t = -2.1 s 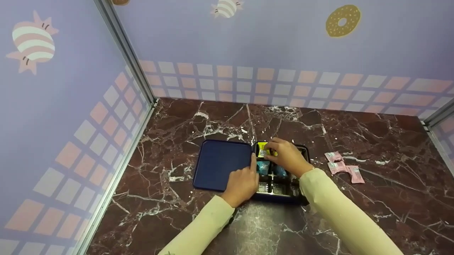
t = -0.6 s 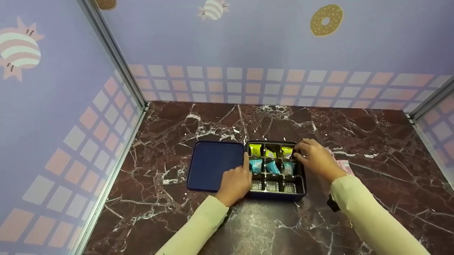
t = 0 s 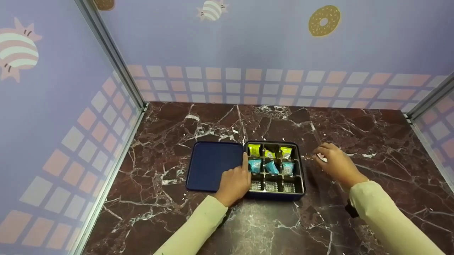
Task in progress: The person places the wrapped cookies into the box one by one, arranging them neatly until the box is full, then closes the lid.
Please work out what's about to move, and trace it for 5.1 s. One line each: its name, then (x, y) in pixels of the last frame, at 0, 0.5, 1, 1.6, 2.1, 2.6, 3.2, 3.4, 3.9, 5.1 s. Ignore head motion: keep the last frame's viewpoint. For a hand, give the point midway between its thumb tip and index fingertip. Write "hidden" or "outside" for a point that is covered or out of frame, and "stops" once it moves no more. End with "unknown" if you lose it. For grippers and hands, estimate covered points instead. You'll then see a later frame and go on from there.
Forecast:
pink wrapped cookie: (344, 167) (345, 168) (345, 169) (343, 168) (341, 169) (341, 170) (341, 169) (341, 169) (341, 169) (324, 166)
right hand: (310, 153) (331, 159) (342, 164) (340, 171) (338, 170) (338, 169) (338, 170) (338, 170) (338, 168) (321, 165)

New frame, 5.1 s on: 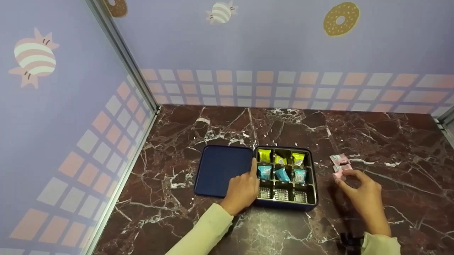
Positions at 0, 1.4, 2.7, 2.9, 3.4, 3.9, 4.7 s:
pink wrapped cookie: (339, 175) (312, 180) (302, 193) stops
right hand: (336, 174) (311, 180) (303, 186) (308, 183) (336, 174) (342, 168) (340, 167)

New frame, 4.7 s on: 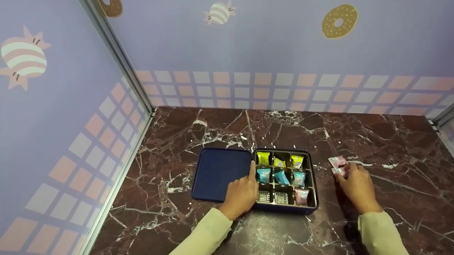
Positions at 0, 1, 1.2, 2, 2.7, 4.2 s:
pink wrapped cookie: (339, 171) (340, 172) (340, 172) (339, 171) (337, 170) (324, 171)
right hand: (339, 169) (340, 170) (339, 169) (337, 168) (335, 167) (324, 168)

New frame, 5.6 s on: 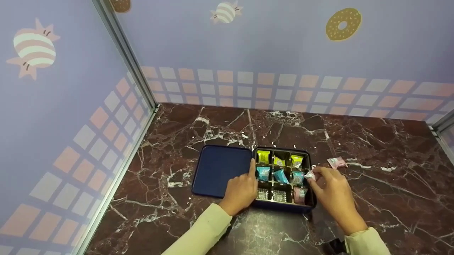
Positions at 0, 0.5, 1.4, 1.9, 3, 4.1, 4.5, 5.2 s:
pink wrapped cookie: (311, 176) (305, 178) (294, 185) (287, 190) (281, 192) stops
right hand: (309, 173) (304, 176) (291, 183) (284, 188) (277, 191) (279, 191) (283, 190) (290, 186)

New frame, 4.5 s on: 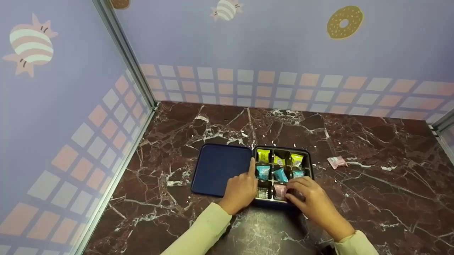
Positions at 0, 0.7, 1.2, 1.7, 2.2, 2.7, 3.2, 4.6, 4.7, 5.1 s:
right hand: (283, 189) (290, 185) (296, 183) (300, 181) (304, 180) (308, 178) (311, 177) (319, 173) (320, 172) (324, 170)

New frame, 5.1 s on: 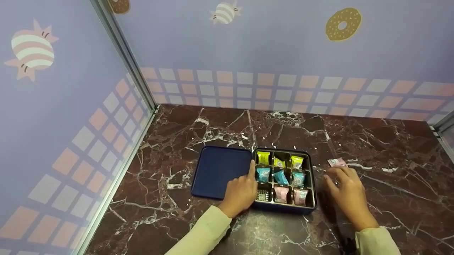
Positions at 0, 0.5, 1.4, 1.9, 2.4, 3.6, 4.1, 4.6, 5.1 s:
right hand: (324, 172) (327, 170) (332, 166) (334, 164) (338, 160) (332, 159) (333, 163) stops

